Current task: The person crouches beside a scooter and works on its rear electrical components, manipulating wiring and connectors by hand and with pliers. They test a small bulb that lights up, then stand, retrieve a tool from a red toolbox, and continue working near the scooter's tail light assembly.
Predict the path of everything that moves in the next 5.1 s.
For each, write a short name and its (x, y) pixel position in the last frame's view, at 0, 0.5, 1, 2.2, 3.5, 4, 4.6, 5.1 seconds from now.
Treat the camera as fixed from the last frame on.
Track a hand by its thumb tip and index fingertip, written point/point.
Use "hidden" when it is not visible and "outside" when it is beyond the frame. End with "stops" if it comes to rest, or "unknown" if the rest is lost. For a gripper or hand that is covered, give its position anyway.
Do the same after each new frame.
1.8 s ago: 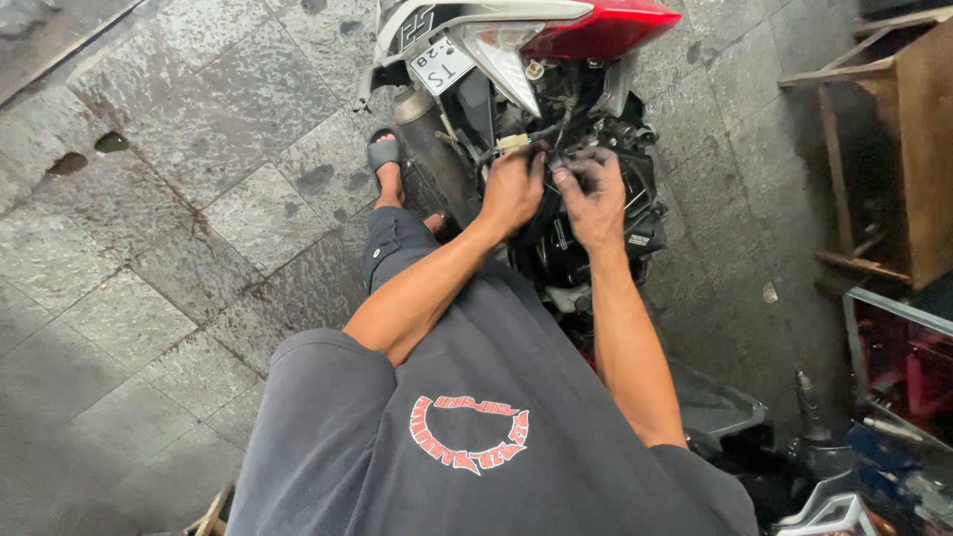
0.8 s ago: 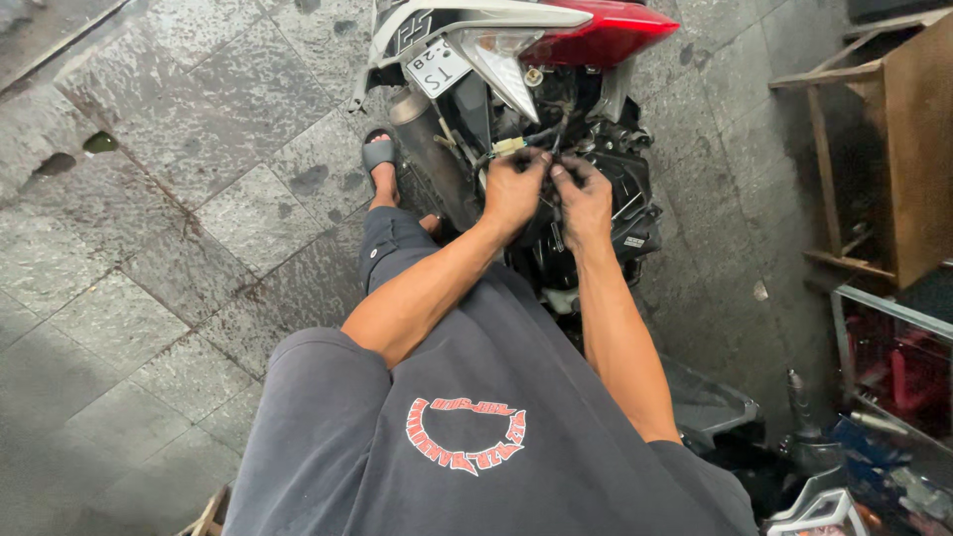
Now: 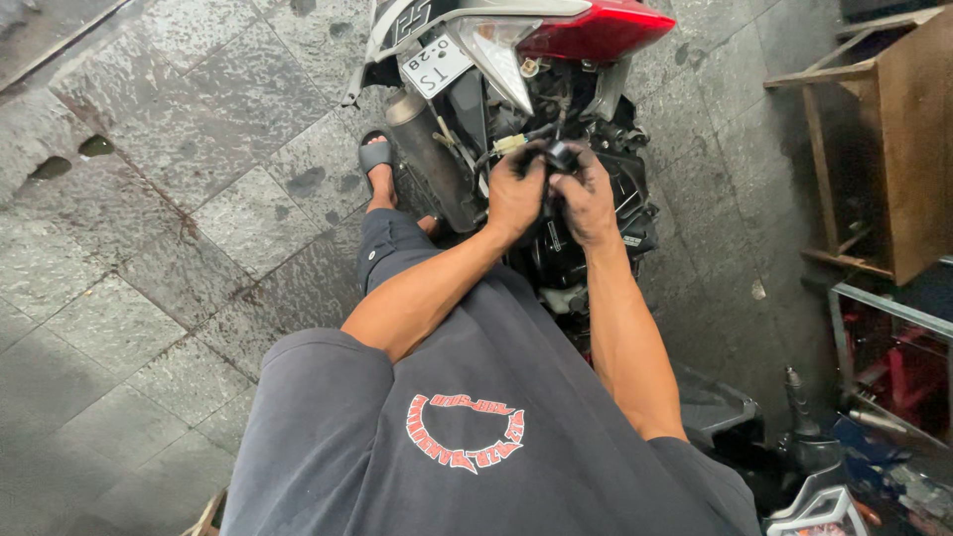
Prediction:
black electrical tape roll: (561, 156) (558, 175) (546, 166) (547, 169) (539, 150) (541, 194) (569, 177) (582, 160)
left hand: (539, 155)/(543, 150) (534, 153)/(538, 149) (540, 146)/(539, 152) (540, 152)/(539, 156) (545, 160)/(545, 147) (541, 155)/(551, 156) (545, 164)/(544, 156) (555, 166)/(555, 161)
right hand: (553, 174)/(558, 150) (560, 179)/(559, 165) (550, 169)/(553, 155) (549, 173)/(557, 169) (546, 182)/(562, 156) (538, 202)/(540, 206) (577, 162)/(576, 168) (595, 154)/(598, 155)

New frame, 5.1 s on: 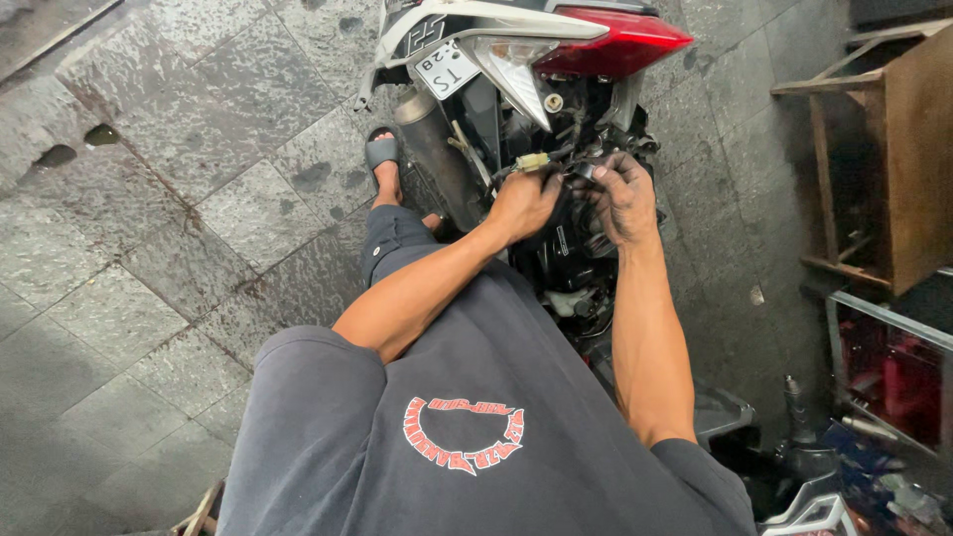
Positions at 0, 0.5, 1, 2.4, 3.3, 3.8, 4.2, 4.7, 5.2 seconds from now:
black electrical tape roll: (587, 173) (581, 170) hidden (575, 179) (551, 188) (548, 184) (555, 183) stops
wiring harness with connector and bulb socket: (555, 167) (554, 164) (547, 169) (548, 176) (540, 173) (539, 170) (545, 172) (537, 168) (532, 164)
left hand: (560, 177)/(560, 172) (562, 172)/(566, 185) (553, 179)/(560, 193) (553, 182)/(556, 188) (542, 190)/(552, 200) (543, 190)/(546, 188) (538, 183)/(548, 186) (541, 193)/(536, 180) (553, 170)/(541, 162)
right hand: (600, 168)/(602, 169) (590, 163)/(590, 156) (560, 159)/(557, 151) (561, 182)/(567, 165) (553, 186)/(546, 176) (549, 201)/(545, 180) (560, 184)/(548, 176) (554, 183)/(563, 164) (558, 184)/(549, 168)

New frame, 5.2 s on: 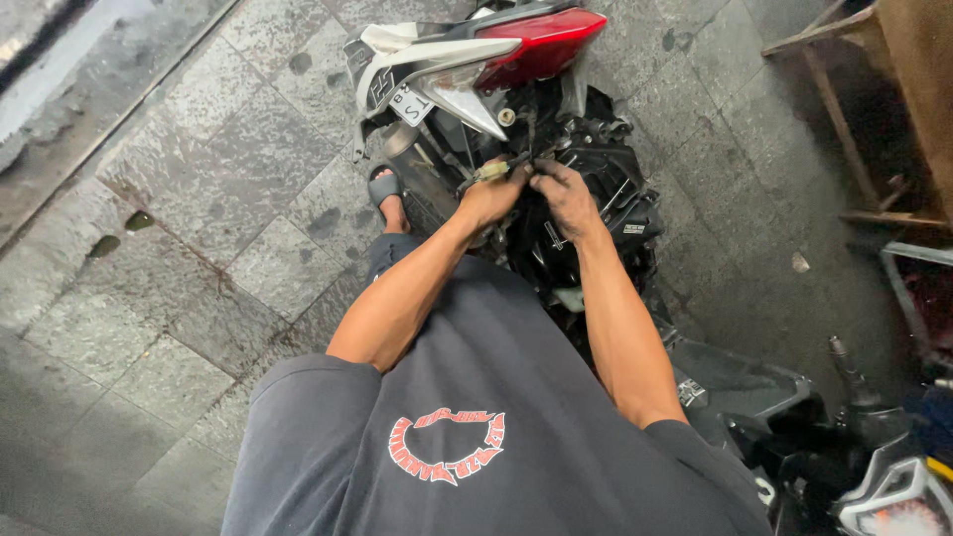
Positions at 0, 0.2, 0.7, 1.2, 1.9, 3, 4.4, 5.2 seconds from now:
black electrical tape roll: (536, 170) (540, 173) (565, 268) (620, 234) (626, 237) (579, 362) outside outside
wiring harness with connector and bulb socket: (520, 165) (509, 168) (475, 169) (465, 158) (460, 154) (460, 154) hidden hidden
small metal pliers: hidden hidden (613, 211) (613, 211) (620, 210) (558, 312) outside outside
left hand: (530, 163)/(520, 159) (528, 176)/(520, 176) (532, 173)/(522, 178) (537, 175)/(521, 170) (632, 235)/(627, 225) (577, 338)/(576, 343) outside outside
right hand: (534, 175)/(525, 162) (536, 178)/(536, 166) (571, 257)/(558, 252) (610, 230)/(623, 219) (621, 226)/(625, 220) (572, 350)/(578, 338) outside outside

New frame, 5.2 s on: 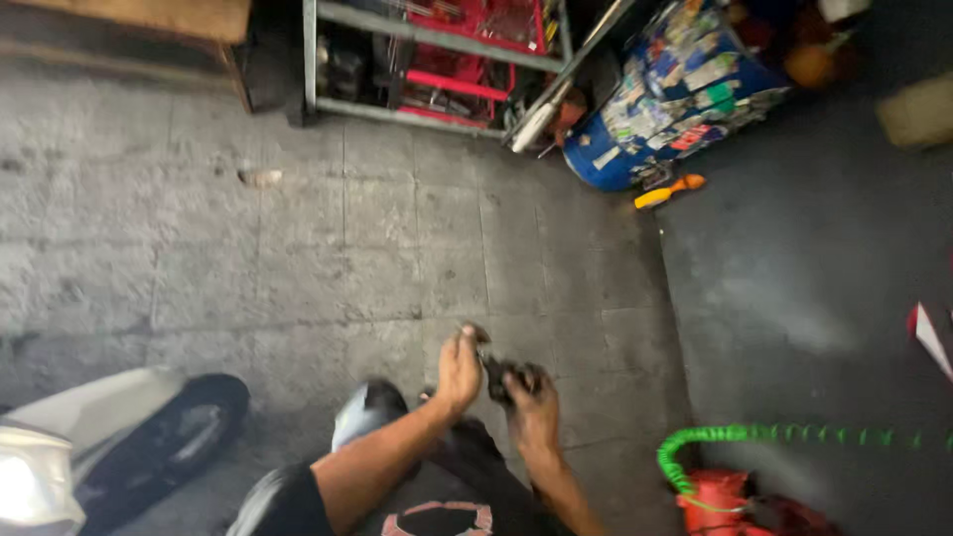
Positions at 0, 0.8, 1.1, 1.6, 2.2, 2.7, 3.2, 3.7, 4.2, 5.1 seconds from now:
black electrical tape roll: (511, 381) outside outside outside hidden hidden hidden hidden hidden hidden
small light bulb: hidden hidden hidden hidden hidden hidden hidden outside outside (51, 359)
small metal pliers: (496, 372) outside hidden hidden hidden hidden hidden hidden hidden hidden
left hand: (465, 332)/(480, 347) (397, 152)/(393, 160) (399, 226)/(404, 234) (401, 228)/(406, 238) (392, 220)/(399, 231) (423, 47)/(435, 55) outside outside outside (120, 441)/(131, 402)
right hand: (509, 377)/(517, 368) outside outside outside outside (448, 32)/(439, 21) outside outside unknown

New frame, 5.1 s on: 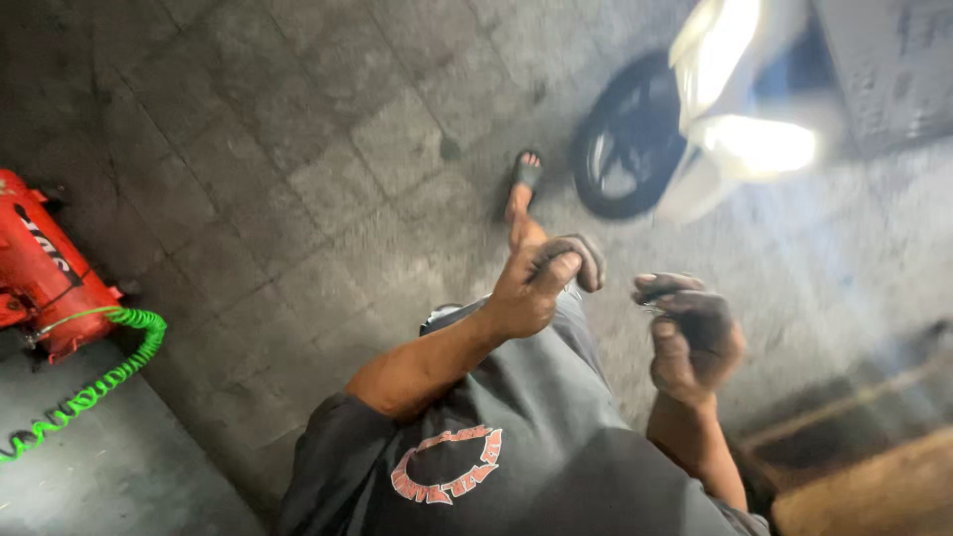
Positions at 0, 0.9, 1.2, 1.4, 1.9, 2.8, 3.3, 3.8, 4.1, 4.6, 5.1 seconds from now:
small light bulb: (654, 305) outside outside outside outside outside outside outside outside outside outside
left hand: (579, 255)/(589, 283) outside outside outside outside outside outside outside outside outside outside
right hand: (660, 317)/(664, 293) outside outside outside outside outside outside outside outside outside outside

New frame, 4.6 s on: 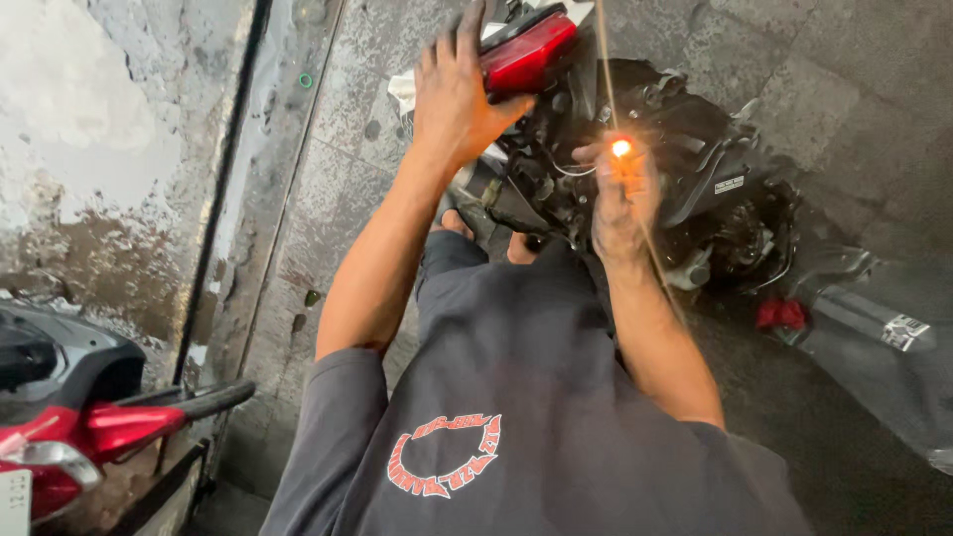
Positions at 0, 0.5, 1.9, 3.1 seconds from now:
wiring harness with connector and bulb socket: (563, 164) (496, 140) (432, 227) hidden
small light bulb: (621, 147) (535, 116) (443, 264) hidden
white rear fairing with red tail light: (499, 63) (472, 37) (470, 112) (399, 128)
left hand: (525, 100)/(481, 6) (464, 83)/outside (398, 193)/(424, 108) outside/(308, 10)
right hand: (606, 165)/(608, 140) (532, 148)/(526, 127) outside (375, 246)/(396, 183)

